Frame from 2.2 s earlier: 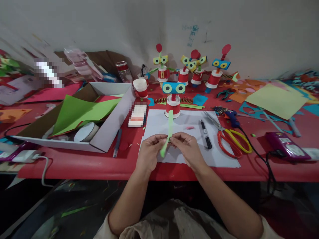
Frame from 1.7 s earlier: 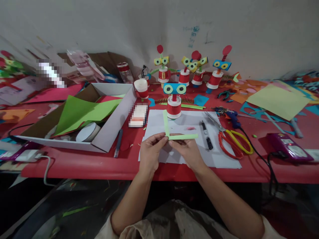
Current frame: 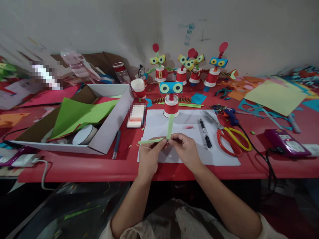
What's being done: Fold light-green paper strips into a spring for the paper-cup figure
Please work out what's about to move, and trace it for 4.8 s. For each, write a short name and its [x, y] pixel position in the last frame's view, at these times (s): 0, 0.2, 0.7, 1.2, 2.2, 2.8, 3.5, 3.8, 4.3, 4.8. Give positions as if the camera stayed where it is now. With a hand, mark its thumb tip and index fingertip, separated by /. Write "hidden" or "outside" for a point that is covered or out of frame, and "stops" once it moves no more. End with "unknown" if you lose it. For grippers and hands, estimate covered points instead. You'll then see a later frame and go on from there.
left hand: [167, 140]/[167, 138] [168, 140]/[168, 137] [165, 138]/[162, 136] [168, 138]/[167, 138] [171, 140]/[168, 137] [166, 136]/[163, 133] [169, 140]/[166, 140] [170, 141]/[170, 137] stops
right hand: [169, 140]/[168, 139] [170, 140]/[172, 137] [176, 134]/[173, 134] [170, 137]/[170, 142] [170, 140]/[171, 143] [168, 141]/[166, 136] [171, 137]/[171, 140] [171, 137]/[171, 142] [169, 140]/[168, 143] [170, 139]/[171, 144]

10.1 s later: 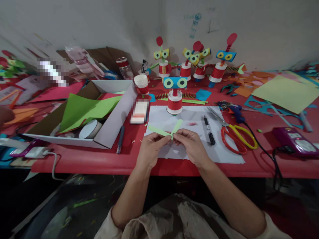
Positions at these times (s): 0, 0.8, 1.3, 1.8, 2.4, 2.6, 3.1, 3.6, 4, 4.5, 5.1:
folded light-green paper strips: [172, 135] [172, 133] [176, 133] [173, 131] [174, 132] [173, 134] [172, 130] [173, 133] [179, 130] stops
left hand: [172, 137]/[170, 136] [172, 133]/[168, 132] [175, 135]/[163, 131] [173, 132]/[165, 129] [173, 135]/[170, 131] [173, 134]/[170, 132] [173, 132]/[173, 128] [174, 133]/[172, 135] [179, 133]/[180, 134] [177, 132]/[176, 128] [177, 132]/[177, 130]
right hand: [174, 134]/[174, 138] [173, 133]/[173, 134] [175, 133]/[177, 139] [173, 134]/[172, 133] [175, 132]/[173, 133] [173, 136]/[172, 133] [173, 132]/[171, 130] [174, 133]/[175, 136] [180, 131]/[179, 133] [179, 130]/[177, 134] [178, 131]/[177, 135]

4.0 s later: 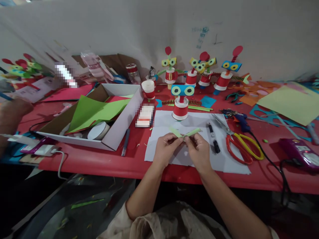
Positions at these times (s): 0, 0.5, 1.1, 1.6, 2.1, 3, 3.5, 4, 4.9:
left hand: [184, 139]/[184, 140] [182, 138]/[181, 134] [182, 138]/[183, 136] [178, 136]/[180, 135] [177, 139]/[178, 134] [178, 136]/[176, 131] [180, 136]/[179, 135] [182, 140]/[180, 140] [184, 140]/[186, 140]
right hand: [185, 137]/[184, 139] [184, 136]/[182, 140] [183, 137]/[181, 141] [181, 138]/[180, 140] [183, 137]/[181, 138] [178, 141]/[177, 135] [181, 137]/[181, 141] [183, 134]/[184, 142] [184, 137]/[183, 138]

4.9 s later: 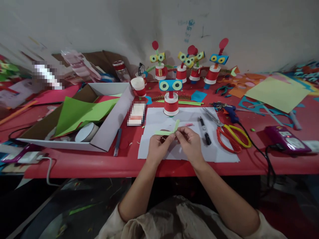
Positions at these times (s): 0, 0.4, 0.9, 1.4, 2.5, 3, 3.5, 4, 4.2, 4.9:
left hand: [175, 135]/[177, 135] [172, 133]/[174, 139] [172, 131]/[170, 140] [171, 130]/[170, 140] [172, 133]/[171, 135] [171, 131]/[171, 135] [168, 128]/[170, 135] [173, 133]/[170, 137] [175, 134]/[172, 137] [170, 131]/[171, 135]
right hand: [175, 132]/[175, 134] [172, 132]/[171, 134] [173, 132]/[176, 140] [172, 132]/[173, 134] [172, 132]/[174, 135] [171, 136]/[170, 132] [172, 132]/[171, 133] [173, 132]/[174, 136] [174, 134]/[176, 138] [172, 132]/[171, 131]

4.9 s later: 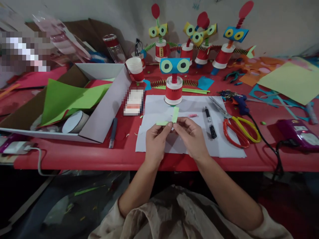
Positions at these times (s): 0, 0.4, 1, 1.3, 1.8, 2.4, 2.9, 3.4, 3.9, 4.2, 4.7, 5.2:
left hand: [172, 124]/[173, 128] [173, 129]/[172, 127] [175, 127]/[173, 126] [172, 124]/[171, 125] [170, 123]/[169, 125] [174, 127]/[170, 124] [169, 125]/[166, 124] [171, 126]/[163, 121] [170, 126]/[167, 124] [173, 128]/[167, 125] [174, 130]/[167, 125] [172, 127]/[167, 121]

